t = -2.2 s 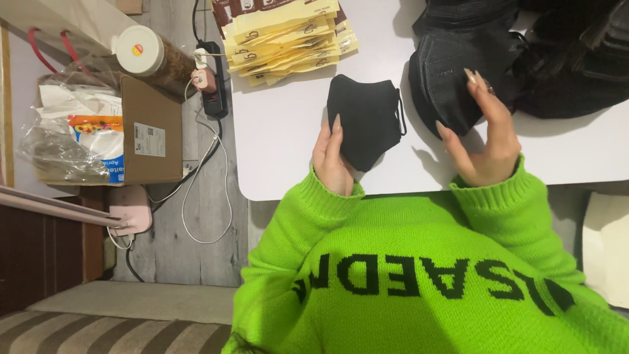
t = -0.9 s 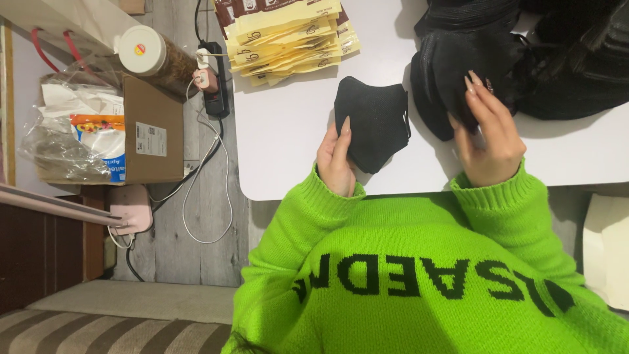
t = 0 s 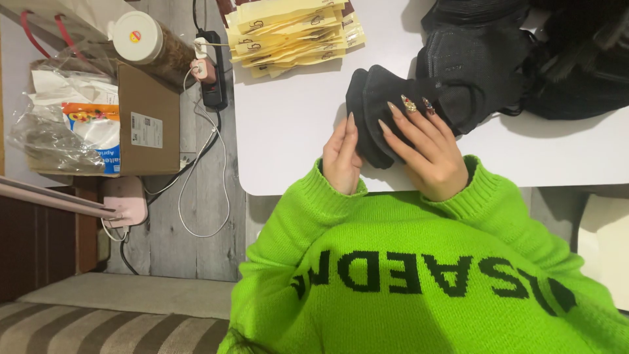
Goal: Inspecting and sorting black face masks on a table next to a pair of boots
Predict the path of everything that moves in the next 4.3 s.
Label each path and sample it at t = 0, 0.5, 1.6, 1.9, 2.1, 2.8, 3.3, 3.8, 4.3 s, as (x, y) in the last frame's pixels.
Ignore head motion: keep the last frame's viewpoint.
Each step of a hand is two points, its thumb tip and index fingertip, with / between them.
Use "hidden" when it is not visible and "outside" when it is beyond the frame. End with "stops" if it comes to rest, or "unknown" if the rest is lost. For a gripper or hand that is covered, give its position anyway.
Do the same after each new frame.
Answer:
small stack of black face masks: (362, 116) (387, 117) (365, 118) (364, 118) (361, 118) (363, 118) (365, 118) (373, 117) (366, 117)
black face mask: (472, 71) (472, 71) (472, 71) (472, 71) (472, 71) (473, 74) (475, 75) (489, 74) (412, 112)
left hand: (350, 134)/(350, 115) (352, 131)/(355, 108) (338, 125)/(332, 106) (337, 127)/(335, 108) (337, 126)/(334, 106) (337, 126)/(330, 107) (339, 125)/(334, 106) (342, 128)/(341, 110) (352, 128)/(355, 106)
right hand: (401, 145)/(382, 132) (391, 154)/(368, 139) (451, 118)/(460, 99) (456, 115)/(462, 99) (453, 116)/(463, 99) (461, 111)/(464, 98) (472, 120)/(466, 97) (485, 126)/(470, 106) (407, 151)/(385, 143)

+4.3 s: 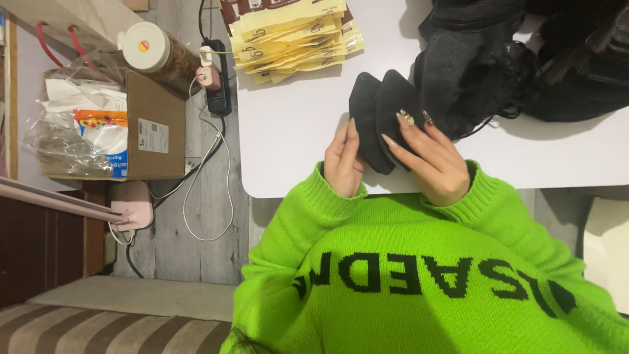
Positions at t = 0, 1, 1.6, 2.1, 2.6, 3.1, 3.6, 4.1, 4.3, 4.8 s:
small stack of black face masks: (367, 120) (390, 119) (363, 116) (379, 123) (361, 116) stops
black face mask: (410, 114) (395, 118) hidden hidden hidden hidden hidden hidden hidden hidden
black face mask: (464, 73) (464, 73) (464, 73) (464, 73) (464, 73) (464, 73) (464, 73) (479, 79) (482, 76) (409, 106)
left hand: (353, 131)/(356, 109) (365, 132)/(366, 107) (338, 130)/(336, 111) (350, 136)/(350, 112) (336, 129)/(336, 107) (336, 130)/(335, 107) (338, 130)/(337, 107) (339, 129)/(339, 108) (342, 129)/(340, 109) (342, 130)/(345, 109)
right hand: (405, 152)/(384, 144) (388, 168)/(370, 153) (465, 115)/(499, 89) (518, 108)/(552, 94) (464, 121)/(470, 107) (486, 137)/(481, 110) (463, 136)/(491, 115) (484, 121)/(490, 105) (483, 112)/(491, 98) (399, 142)/(395, 131)

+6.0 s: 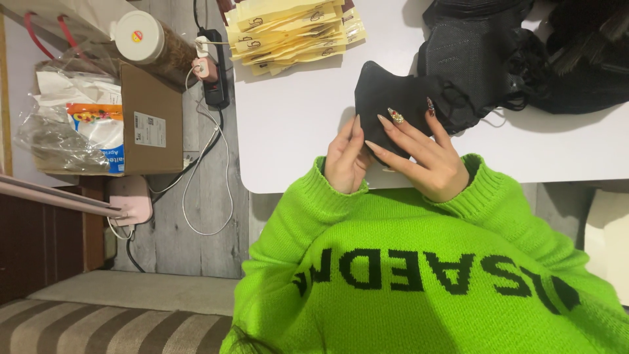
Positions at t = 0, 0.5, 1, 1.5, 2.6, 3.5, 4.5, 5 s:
small stack of black face masks: (389, 108) (391, 109) (378, 113) (371, 109) (358, 109) (364, 111) stops
black face mask: (469, 67) (469, 67) (469, 67) (469, 67) (469, 67) (471, 72) (472, 72) (485, 70)
left hand: (358, 129)/(365, 107) (360, 129)/(363, 106) (349, 129)/(350, 106) (343, 122)/(343, 103) (331, 122)/(335, 99) (337, 123)/(342, 101) stops
right hand: (382, 167)/(369, 149) (384, 181)/(377, 143) (418, 139)/(428, 104) (451, 116)/(472, 90) (461, 113)/(477, 90) (454, 113)/(471, 91) (453, 115)/(470, 92) (481, 110)/(482, 90)

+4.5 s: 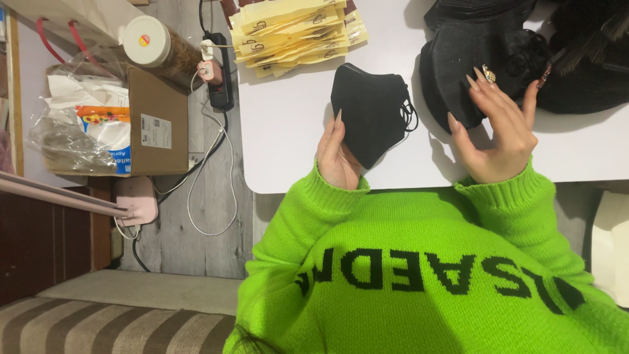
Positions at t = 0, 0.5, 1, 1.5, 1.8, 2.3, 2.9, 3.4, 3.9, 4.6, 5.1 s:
small stack of black face masks: (369, 112) (369, 112) (370, 112) (369, 112) (372, 113) (368, 112) (381, 115) (394, 113) (391, 114) (367, 111) (368, 111)
black face mask: (473, 72) (485, 69) (486, 69) (483, 69) (480, 69) (420, 102) (402, 112) (398, 113) hidden hidden hidden
left hand: (340, 123)/(346, 102) (341, 124)/(346, 103) (342, 124)/(346, 101) (342, 125)/(346, 103) (344, 123)/(345, 104) (346, 125)/(351, 103) (356, 128)/(363, 107) (358, 131)/(360, 109) (370, 124)/(369, 99) (345, 123)/(338, 99) (347, 124)/(343, 100)
right hand: (455, 115)/(471, 92) (482, 109)/(484, 89) (482, 106)/(482, 88) (491, 102)/(479, 92) (485, 107)/(487, 90) (406, 138)/(394, 129) (405, 164)/(375, 153) (404, 167)/(372, 157) (400, 180)/(387, 162) (458, 114)/(468, 91) (452, 116)/(468, 94)

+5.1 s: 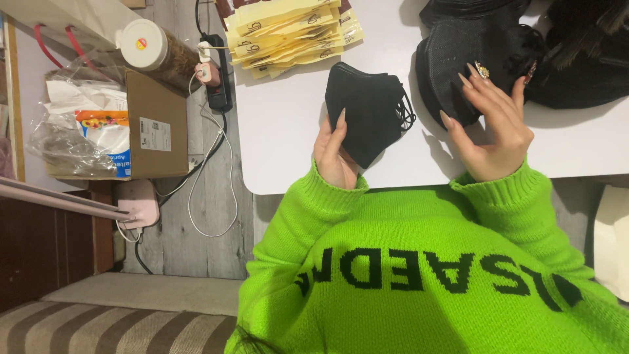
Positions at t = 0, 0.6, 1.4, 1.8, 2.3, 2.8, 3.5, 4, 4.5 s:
small stack of black face masks: (365, 110) (365, 111) (368, 109) (365, 115) (364, 115) (390, 111) (386, 112) (373, 114) (369, 112)
black face mask: (469, 67) (475, 67) (514, 116) (413, 106) (406, 103) (396, 111) (390, 112) hidden hidden
left hand: (344, 123)/(339, 99) (344, 123)/(339, 99) (349, 125)/(338, 100) (357, 123)/(350, 99) (350, 125)/(354, 104) (357, 125)/(358, 104) (365, 123)/(361, 99) (344, 125)/(342, 99) (342, 122)/(343, 101)
right hand: (449, 113)/(464, 91) (466, 102)/(471, 90) (531, 142)/(549, 121) (440, 133)/(424, 134) (409, 149)/(392, 140) (398, 157)/(374, 150) (395, 163)/(374, 150) (468, 119)/(463, 115) (444, 115)/(454, 92)

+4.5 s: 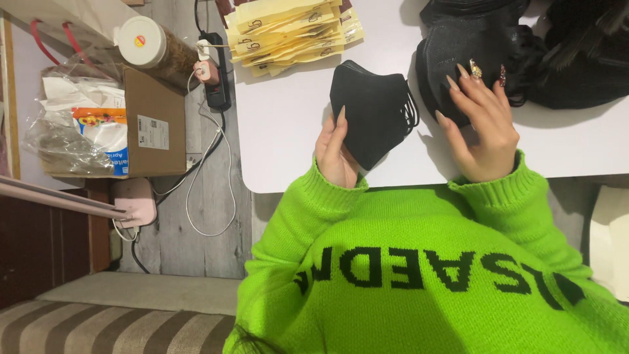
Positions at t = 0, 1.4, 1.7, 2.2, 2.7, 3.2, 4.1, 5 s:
small stack of black face masks: (370, 111) (373, 111) (374, 112) (374, 112) (375, 112) (361, 109) (390, 112) (385, 112)
black face mask: (468, 68) (471, 69) (470, 69) (471, 68) (475, 71) (411, 106) (398, 112) (388, 112)
left hand: (343, 122)/(344, 100) (347, 121)/(346, 99) (347, 121)/(347, 99) (347, 121)/(345, 98) (349, 122)/(346, 99) (358, 122)/(355, 97) (356, 121)/(360, 101) (360, 120)/(361, 97)
right hand: (445, 115)/(455, 92) (457, 109)/(457, 94) (461, 106)/(457, 94) (460, 106)/(463, 90) (488, 118)/(484, 98) (399, 148)/(387, 137) (398, 157)/(370, 144) (398, 175)/(386, 137)

